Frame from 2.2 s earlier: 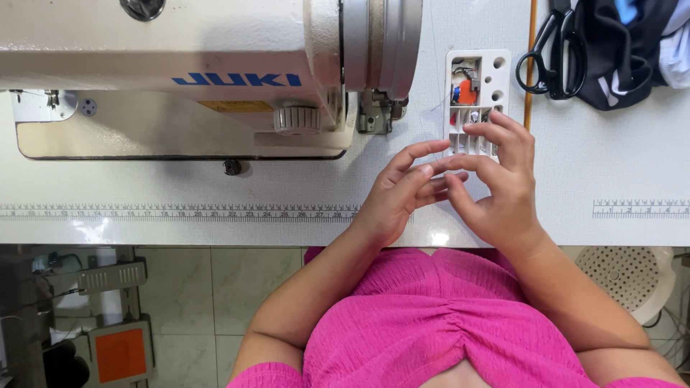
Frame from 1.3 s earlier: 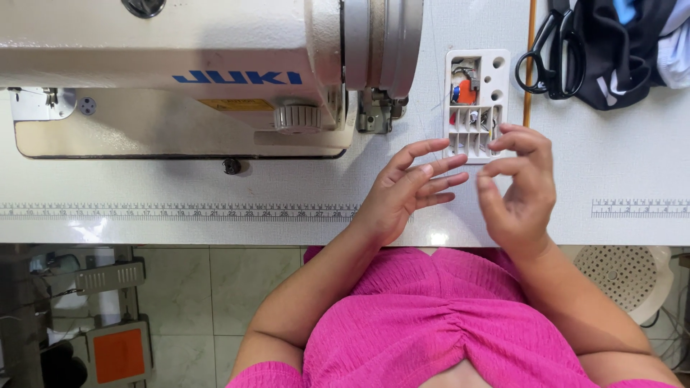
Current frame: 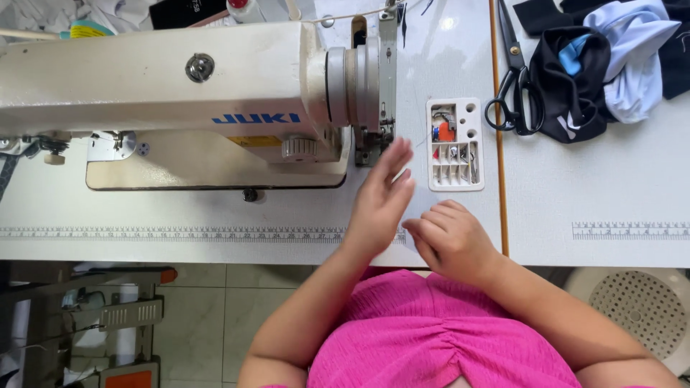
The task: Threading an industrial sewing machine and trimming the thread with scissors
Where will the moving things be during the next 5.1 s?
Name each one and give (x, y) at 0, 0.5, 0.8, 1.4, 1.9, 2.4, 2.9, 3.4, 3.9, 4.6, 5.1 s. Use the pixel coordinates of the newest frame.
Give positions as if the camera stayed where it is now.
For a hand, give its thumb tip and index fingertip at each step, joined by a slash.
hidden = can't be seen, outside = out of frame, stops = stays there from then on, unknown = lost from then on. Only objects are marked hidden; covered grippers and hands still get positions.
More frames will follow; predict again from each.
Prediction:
thin gray sewing thread: (408, 210) (419, 139) (410, 116) (411, 182) (417, 212) (406, 181) (408, 203) (406, 195) (398, 213) (369, 216) (383, 187)
left hand: (410, 184)/(398, 147) (417, 149)/(437, 141) (418, 158)/(442, 150) (428, 231)/(454, 233) (419, 257)/(442, 247) (402, 197)/(416, 191) (417, 217)/(430, 225) (406, 218)/(418, 230) (433, 269)/(446, 280) (422, 281)/(444, 281) (404, 195)/(428, 196)
right hand: (411, 229)/(409, 227) (424, 217)/(419, 207) (416, 83)/(411, 72) (422, 155)/(405, 159) (440, 265)/(424, 273) (417, 302)/(415, 306) (409, 313)/(419, 317) (436, 179)/(420, 196) (411, 186)/(402, 189) (426, 292)/(423, 298) (428, 258)/(425, 261)

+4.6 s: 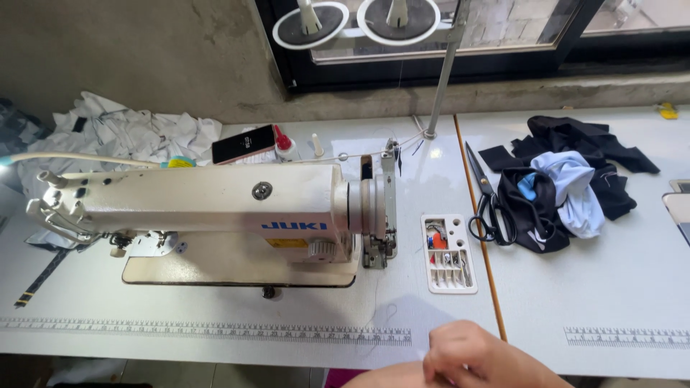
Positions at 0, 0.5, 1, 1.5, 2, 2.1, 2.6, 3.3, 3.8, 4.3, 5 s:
thin gray sewing thread: (379, 307) (390, 283) (378, 304) (425, 330) (376, 304) (375, 310) (418, 381) (431, 366) (448, 376) (420, 326) (409, 299)
left hand: (430, 377)/(450, 376) (408, 291)/(429, 292) (436, 354)/(450, 364) outside outside outside outside outside (416, 348)/(412, 314) outside (404, 316)/(424, 306)
right hand: (433, 371)/(431, 382) (432, 347)/(430, 352) (429, 284)/(411, 279) (447, 334)/(433, 333) (515, 354)/(481, 312) (532, 323)/(501, 289) (398, 363)/(407, 383) (457, 358)/(439, 359) (487, 378)/(465, 378) (472, 367)/(447, 361) outside

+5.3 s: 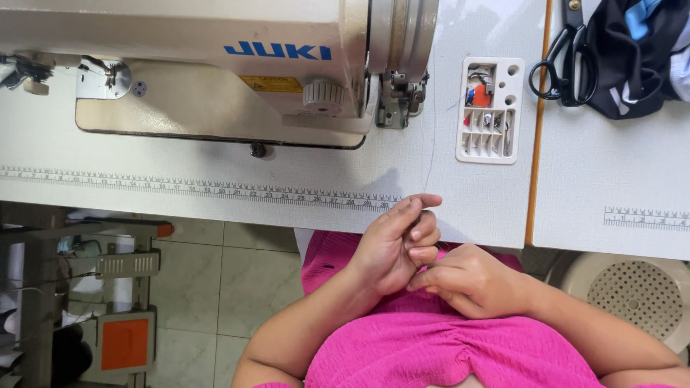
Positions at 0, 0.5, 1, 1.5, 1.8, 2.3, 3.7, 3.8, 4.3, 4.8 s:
thin gray sewing thread: (428, 178) (427, 178) (428, 178) (436, 182) (432, 181) (447, 109) (467, 53) (469, 52) (477, 51) (476, 43)
left hand: (421, 202)/(438, 203) (421, 204)/(435, 205) (418, 205)/(437, 201) (411, 196)/(429, 191) (409, 175)/(442, 172) (412, 197)/(401, 158) (390, 209)/(413, 197) (390, 210)/(413, 198) (396, 213)/(421, 203) (399, 213)/(421, 206)
right hand: (427, 288)/(413, 288) (427, 283)/(411, 286) (422, 283)/(406, 286) (420, 271)/(407, 278) (433, 242)/(419, 246) (473, 129)/(452, 113) outside/(675, 60) (681, 49)/(681, 25) (657, 52)/(648, 54) (530, 57)/(514, 59)

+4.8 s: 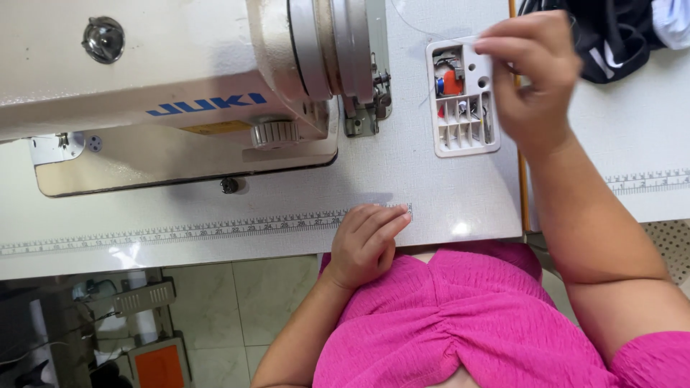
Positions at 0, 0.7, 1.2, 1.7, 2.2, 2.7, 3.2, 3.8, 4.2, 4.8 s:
thin gray sewing thread: (431, 36) (413, 36) (421, 37) (428, 39) (471, 63) (445, 134) (463, 197) (456, 189) (445, 195) (447, 206)
left hand: (385, 227)/(407, 218) (394, 219)/(412, 208) (394, 215)/(416, 205) (396, 219)/(416, 209) (394, 220)/(415, 211) (425, 190)/(440, 167) (443, 192)/(452, 180) (428, 186)/(436, 164) (446, 214)/(430, 168) (454, 216)/(451, 205)
right hand: (494, 41)/(477, 47) (389, 82)/(382, 58) unknown

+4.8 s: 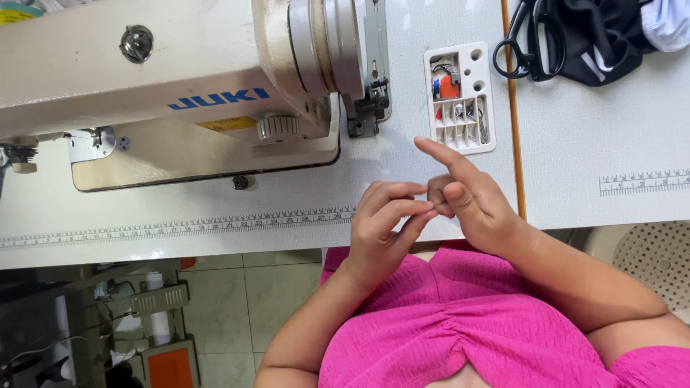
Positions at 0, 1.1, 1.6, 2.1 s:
thin gray sewing thread: (429, 203) (421, 185) (425, 200) (425, 224)
left hand: (436, 212)/(432, 201) (433, 238)/(439, 226) (448, 251)/(448, 255) (431, 249)/(435, 221)
right hand: (453, 186)/(417, 141) (448, 268)/(441, 275) (480, 306)/(476, 323) (454, 250)/(430, 241)

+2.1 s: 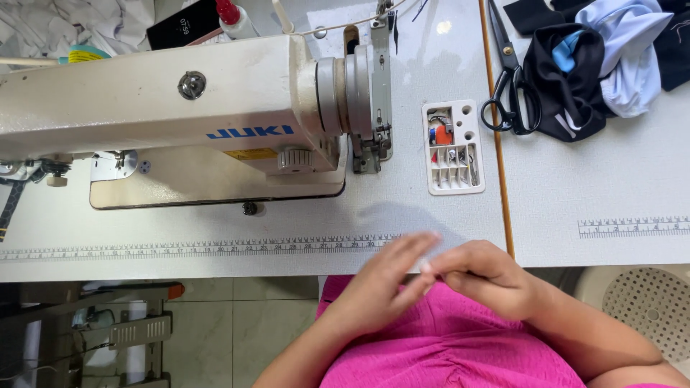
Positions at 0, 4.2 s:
left hand: (428, 277)/(432, 252) (394, 232)/(402, 232)
right hand: (449, 278)/(427, 267) (445, 234)/(427, 229)

